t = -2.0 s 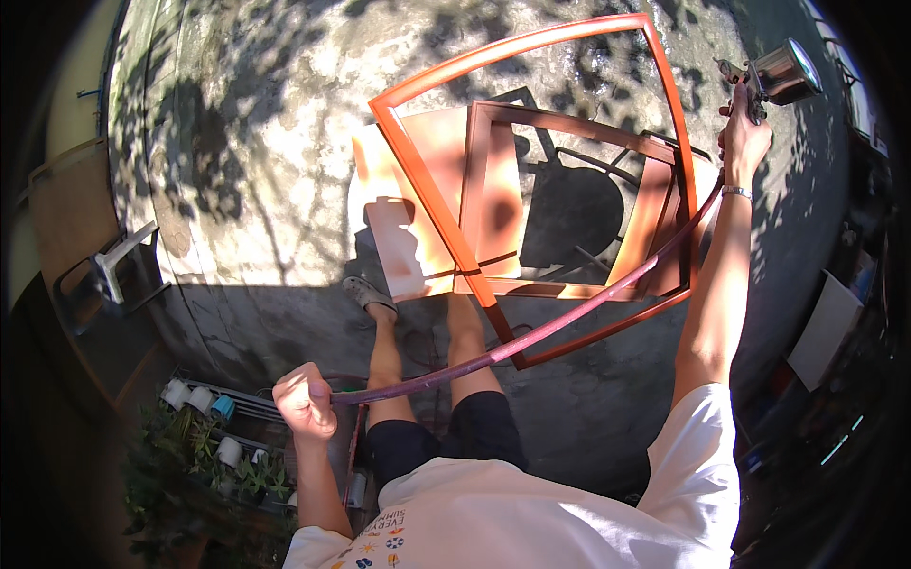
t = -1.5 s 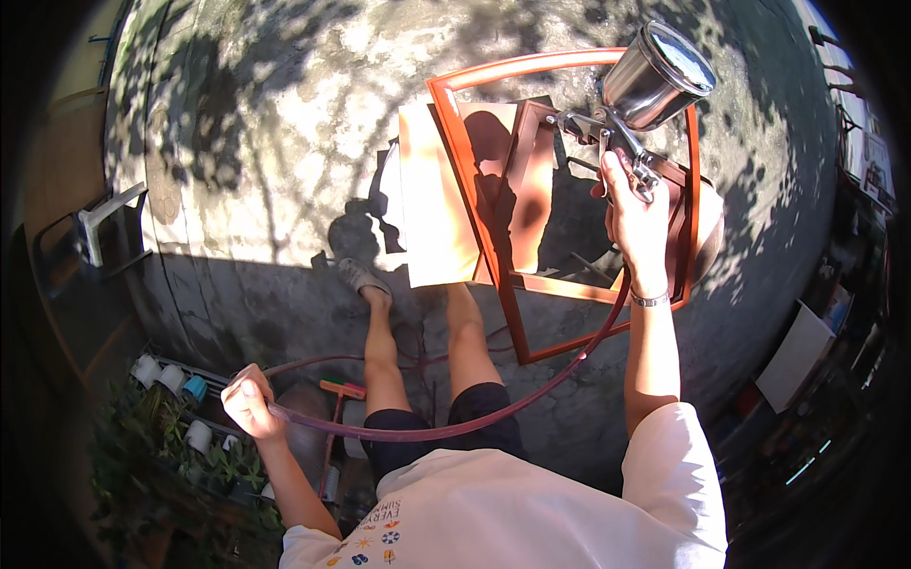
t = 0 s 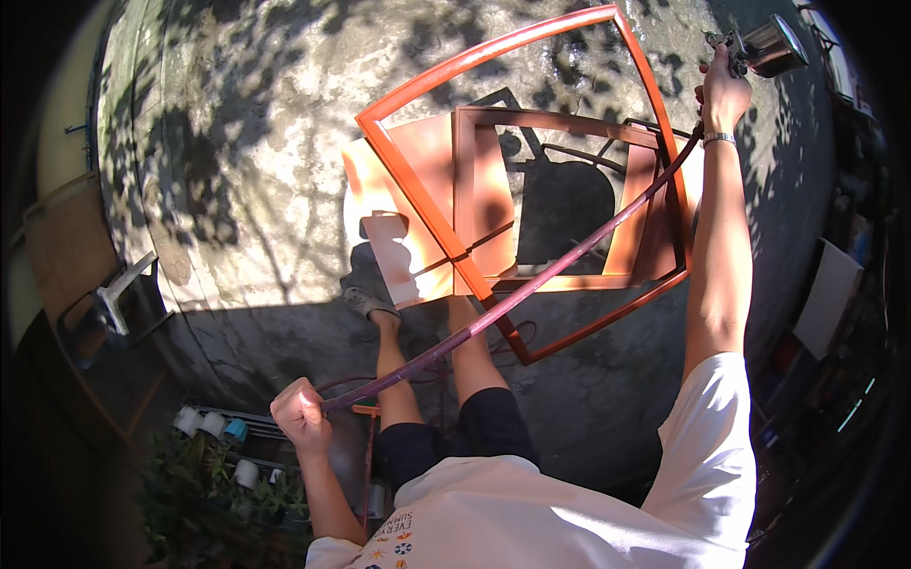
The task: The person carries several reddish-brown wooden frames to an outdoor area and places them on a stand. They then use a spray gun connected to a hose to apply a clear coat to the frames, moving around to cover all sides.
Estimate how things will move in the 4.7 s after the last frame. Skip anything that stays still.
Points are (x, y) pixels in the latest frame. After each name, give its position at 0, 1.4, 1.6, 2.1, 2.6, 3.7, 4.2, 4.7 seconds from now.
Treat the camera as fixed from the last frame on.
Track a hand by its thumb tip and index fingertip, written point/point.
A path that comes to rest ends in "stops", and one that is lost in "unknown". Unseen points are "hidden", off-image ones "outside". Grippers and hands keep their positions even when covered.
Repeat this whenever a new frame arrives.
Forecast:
metal spray gun with paint cup: (754, 51) (752, 141) (746, 269) (546, 513) outside (417, 526) (296, 309) (361, 280)
reddish-purple air hose: (510, 303) (486, 296) (467, 350) (362, 410) (336, 407) (281, 417) (158, 251) (182, 250)
left hand: (308, 389)/(313, 408) (328, 382)/(301, 393) (313, 371)/(301, 375) (279, 351)/(275, 342) (289, 338)/(288, 327) (234, 343)/(225, 328) (139, 165)/(132, 163) (159, 164)/(155, 165)
right hand: (718, 44)/(705, 68) (714, 124)/(692, 132) (710, 264)/(690, 250) (506, 509)/(504, 488) (430, 568)/(423, 551) (391, 514)/(386, 497) (244, 292)/(258, 283) (307, 266)/(305, 269)

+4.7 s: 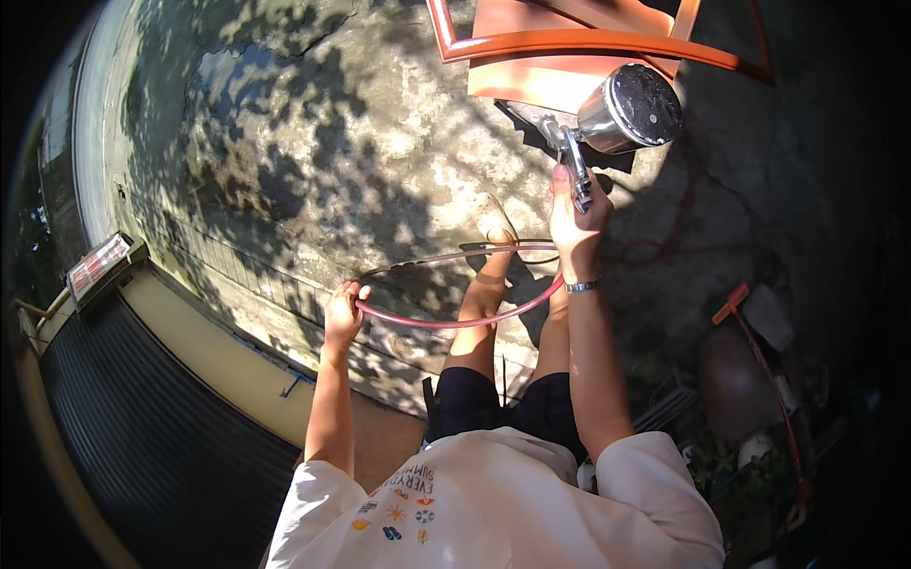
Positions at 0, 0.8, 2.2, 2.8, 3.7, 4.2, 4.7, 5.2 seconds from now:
metal spray gun with paint cup: (606, 125) (814, 165) (504, 151) (735, 130) (853, 135) (684, 27) outside hidden
reddish-purple air hose: (455, 324) (659, 259) (407, 342) (514, 305) (683, 273) (531, 319) (445, 289) (674, 132)
left hand: (363, 290)/(360, 295) (558, 239)/(545, 243) (339, 275)/(329, 285) (407, 249)/(388, 256) (563, 224)/(553, 219) (405, 235)/(415, 231) (341, 231)/(335, 236) (497, 275)/(465, 282)
right hand: (558, 170)/(561, 181) (790, 164)/(774, 168) (461, 213)/(469, 200) (686, 150)/(675, 166) (835, 138)/(824, 159) (650, 75)/(651, 97) outside unknown

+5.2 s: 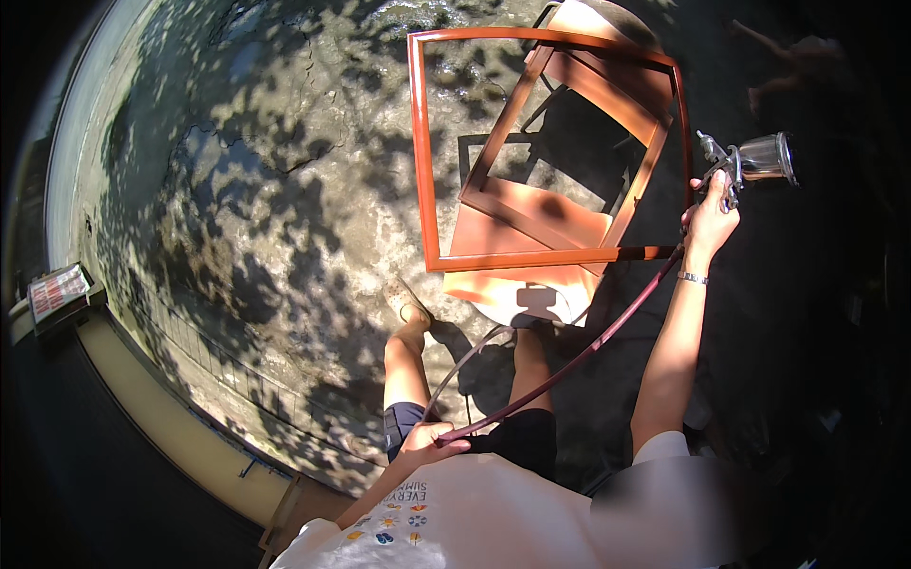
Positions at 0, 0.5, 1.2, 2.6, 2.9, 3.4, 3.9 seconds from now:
metal spray gun with paint cup: (746, 161) (597, 68) (588, 50) (622, 75) (499, 45) (602, 13) (791, 147)
reddish-purple air hose: (584, 357) (545, 316) (556, 304) (580, 315) (541, 314) (587, 294) (642, 320)
left hand: (468, 446)/(449, 447) (463, 450)/(454, 464) (487, 438)/(478, 455) (505, 429)/(496, 449) (471, 430)/(466, 451) (487, 440)/(478, 455) (524, 419)/(505, 427)
right hand: (717, 170)/(702, 175) (567, 91)/(559, 110) (558, 79)/(560, 93) (590, 99)/(586, 112) (470, 83)/(476, 95) (583, 22)/(585, 49) (771, 149)/(752, 163)

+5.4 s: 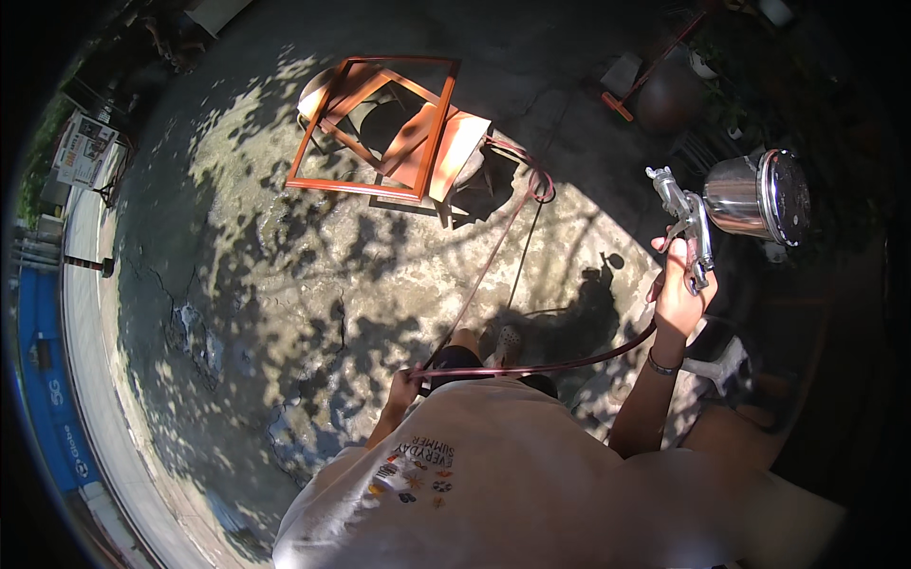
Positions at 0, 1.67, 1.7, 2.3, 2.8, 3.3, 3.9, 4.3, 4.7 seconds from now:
metal spray gun with paint cup: (729, 202) (360, 259) (353, 256) (268, 221) (358, 225) (441, 246) (359, 240) (291, 231) (276, 227)
reddish-purple air hose: (538, 368) (298, 348) (295, 344) (244, 308) (288, 316) (336, 306) (284, 314) (253, 303) (255, 313)
left hand: (420, 365)/(427, 379) (261, 335)/(260, 332) (259, 329)/(257, 326) (233, 288)/(234, 279) (262, 295)/(259, 288) (291, 289)/(288, 287) (254, 287)/(255, 281) (246, 275)/(250, 269) (251, 278)/(252, 276)
right hand: (676, 239)/(667, 242) (336, 266)/(343, 272) (330, 263)/(337, 269) (245, 239)/(251, 238) (331, 237)/(335, 247) (417, 249)/(418, 256) (331, 248)/(332, 254) (266, 246)/(268, 254) (252, 246)/(263, 248)

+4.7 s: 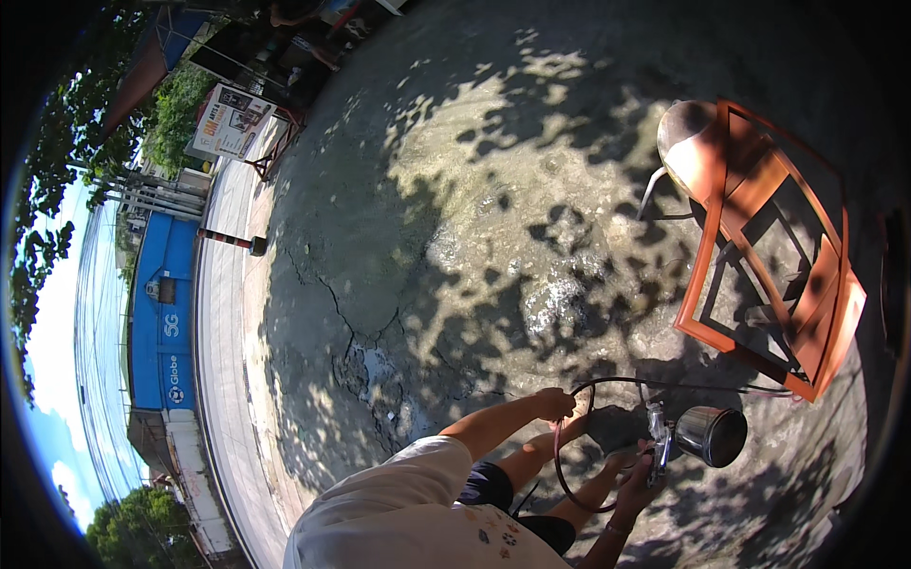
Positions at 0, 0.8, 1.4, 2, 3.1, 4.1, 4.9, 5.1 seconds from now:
metal spray gun with paint cup: (693, 434) (697, 455) (721, 483) (713, 467) (736, 488) (757, 545) (696, 422) (754, 454)
reddish-purple air hose: (561, 481) (551, 462) (557, 471) (559, 459) (605, 507) (612, 521) (552, 461) (592, 480)
left hand: (557, 421)/(558, 416) (554, 419)/(562, 415) (556, 441)/(563, 434) (567, 424)/(566, 421) (608, 485)/(604, 478) (582, 475)/(583, 470) (547, 428)/(554, 419) (577, 443)/(578, 435)
right hand: (645, 456)/(648, 448) (650, 468)/(652, 465) (679, 495)/(675, 493) (665, 482)/(658, 481) (690, 488)/(683, 483) (732, 532)/(728, 529) (653, 444)/(654, 444) (721, 459)/(710, 462)

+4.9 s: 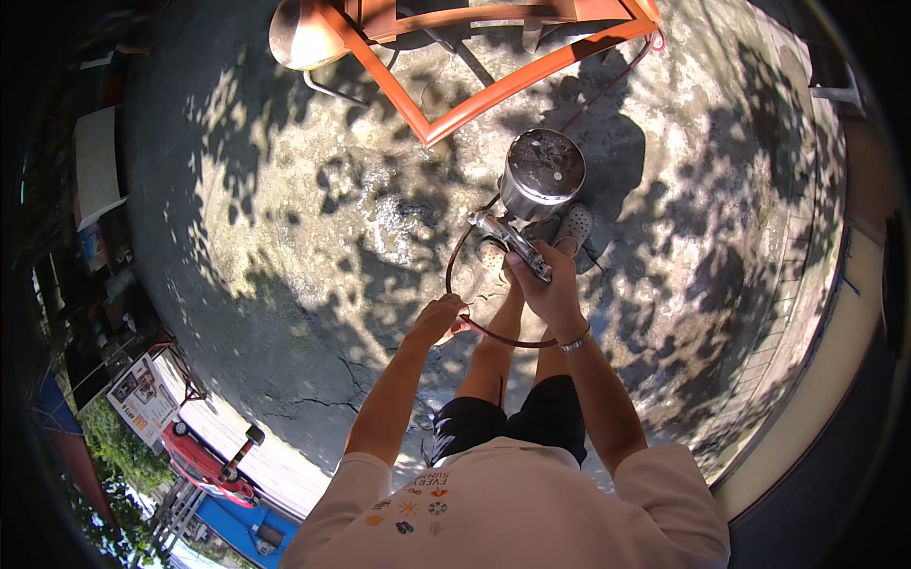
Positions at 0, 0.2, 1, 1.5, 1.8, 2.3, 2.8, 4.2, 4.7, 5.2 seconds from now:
metal spray gun with paint cup: (528, 192) (641, 136) (750, 71) (594, 138) (459, 165) (603, 35) (747, 17) hidden hidden outside
reddish-purple air hose: (505, 340) (550, 316) (671, 248) (550, 319) (501, 326) (605, 301) (690, 225) (664, 193) (630, 95) (548, 95)
left hand: (468, 326)/(465, 314) (497, 311)/(492, 304) (593, 266)/(587, 264) (501, 305)/(502, 295) (479, 297)/(477, 299) (532, 293)/(532, 286) (603, 242)/(598, 240) (562, 268)/(556, 268) (620, 219)/(615, 242) (584, 216)/(600, 240)
right hand: (510, 259)/(519, 254) (608, 181)/(607, 194) (725, 95)/(716, 106) (563, 199)/(571, 202) (436, 235)/(450, 235) (580, 86)/(597, 118) (725, 34)/(729, 66) unknown

